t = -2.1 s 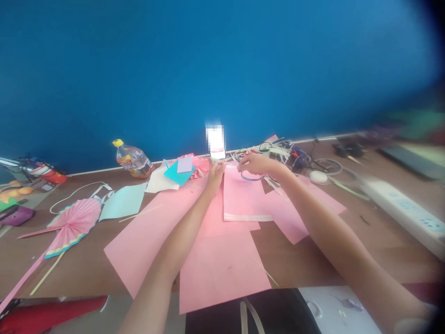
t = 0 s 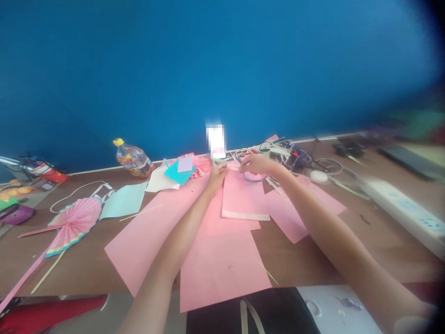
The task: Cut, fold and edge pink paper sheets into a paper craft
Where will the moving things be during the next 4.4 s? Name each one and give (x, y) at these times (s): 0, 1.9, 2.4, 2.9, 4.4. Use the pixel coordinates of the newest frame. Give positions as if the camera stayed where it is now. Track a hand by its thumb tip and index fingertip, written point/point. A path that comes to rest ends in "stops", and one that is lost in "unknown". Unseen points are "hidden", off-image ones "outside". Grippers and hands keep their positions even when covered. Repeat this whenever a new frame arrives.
pink paper sheet with taped edges: (243, 195) (244, 192) (237, 185) stops
thin lilac paper strip: (247, 176) (243, 168) (237, 159) stops
right hand: (242, 170)/(243, 174) (247, 165)/(252, 171) (250, 160)/(250, 160) (249, 161)/(248, 156) (252, 156)/(255, 160)

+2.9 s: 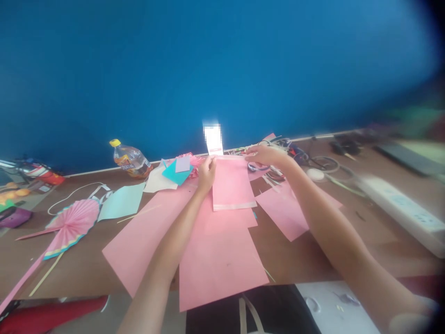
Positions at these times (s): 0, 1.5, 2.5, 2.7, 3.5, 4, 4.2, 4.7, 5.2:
pink paper sheet with taped edges: (232, 184) (231, 183) (231, 183) (231, 183) (237, 189) (241, 193) (243, 198) (241, 204) (240, 207)
thin lilac paper strip: (232, 158) (231, 156) (231, 156) (231, 156) (232, 161) (232, 164) (231, 169) (230, 172) (231, 174)
left hand: (216, 159)/(219, 158) (213, 159)/(215, 157) (213, 159)/(215, 158) (213, 158)/(214, 158) (221, 166)/(222, 164) (222, 171)/(221, 173) (221, 180)/(224, 175) (226, 181)/(226, 180) (232, 182)/(228, 184)
right hand: (245, 160)/(245, 156) (248, 156)/(252, 160) (250, 155)/(252, 161) (250, 155)/(252, 160) (251, 157)/(251, 162) (250, 159)/(250, 162) (248, 162)/(249, 166) (243, 166)/(244, 170) (240, 170)/(242, 174)

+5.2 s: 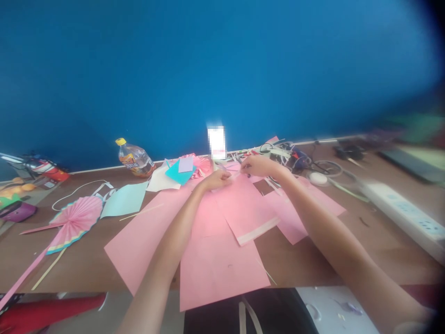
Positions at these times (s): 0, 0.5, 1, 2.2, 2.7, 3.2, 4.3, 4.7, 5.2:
pink paper sheet with taped edges: (243, 209) (240, 214) (240, 214) (230, 219) (242, 225) (244, 223) (252, 210) (256, 208) (261, 201)
left hand: (235, 184)/(231, 185) (236, 180)/(235, 182) (237, 177)/(236, 182) (234, 177)/(235, 180) (238, 183)/(238, 185) (239, 183)/(241, 184) (238, 181)/(237, 176) (238, 179)/(234, 183) (238, 180)/(234, 184)
right hand: (244, 172)/(245, 175) (242, 175)/(238, 176) (241, 173)/(239, 177) (248, 153)/(242, 155) (238, 159)/(233, 157) (251, 155)/(246, 150) (248, 174)/(250, 176) (242, 175)/(247, 176) (242, 174)/(245, 175)

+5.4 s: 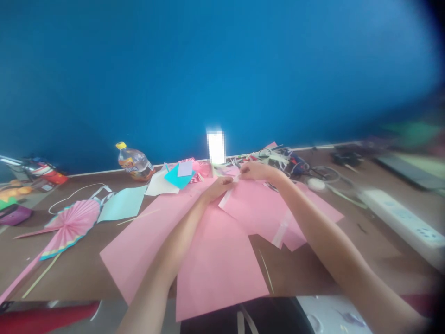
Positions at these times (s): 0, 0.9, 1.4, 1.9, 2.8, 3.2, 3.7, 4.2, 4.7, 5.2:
pink paper sheet with taped edges: (257, 210) (261, 198) (262, 197) (244, 208) (238, 211) (233, 221) stops
left hand: (237, 185)/(230, 189) (235, 180)/(233, 188) (233, 180)/(234, 184) (231, 177)/(231, 180) (230, 179)/(231, 177) (234, 184)/(237, 184) stops
right hand: (241, 179)/(247, 180) (259, 167)/(260, 168) (260, 167)/(262, 169) (251, 168)/(250, 169) (237, 170)/(234, 171) (238, 182)/(236, 182) (238, 182)/(236, 183) (238, 181)/(235, 181) (239, 184)/(237, 184) (239, 183)/(237, 185)

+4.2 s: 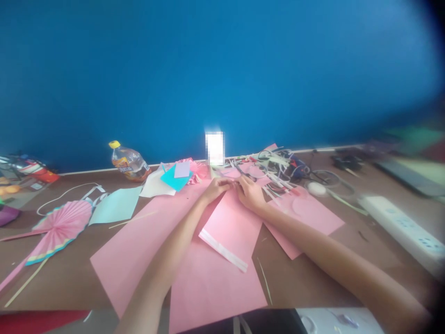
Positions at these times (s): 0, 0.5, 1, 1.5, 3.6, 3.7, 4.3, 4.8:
pink paper sheet with taped edges: (233, 228) (233, 229) (233, 229) (233, 230) (247, 202) (248, 207) (247, 223) (249, 222)
left hand: (233, 186)/(236, 185) (234, 185)/(234, 185) (234, 185)/(235, 186) (233, 186)/(234, 186) (222, 179)/(221, 181) (224, 180)/(222, 182) (225, 190)/(227, 189) (224, 191)/(230, 188)
right hand: (238, 183)/(235, 184) (238, 187)/(236, 186) (238, 186)/(237, 187) (239, 186)/(238, 188) (313, 151)/(312, 152) (324, 149)/(324, 150) (247, 171)/(248, 173) (227, 179)/(233, 177)

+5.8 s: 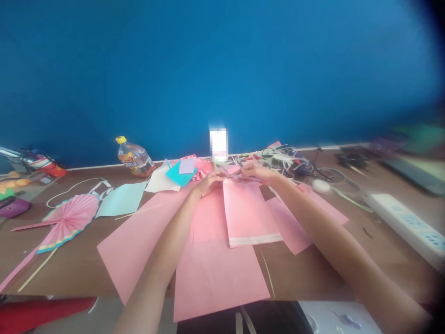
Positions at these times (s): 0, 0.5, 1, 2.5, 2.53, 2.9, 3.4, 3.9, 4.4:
right hand: (242, 178)/(250, 178) (243, 169)/(242, 171) (236, 176)/(240, 179) (234, 178)/(236, 182) stops

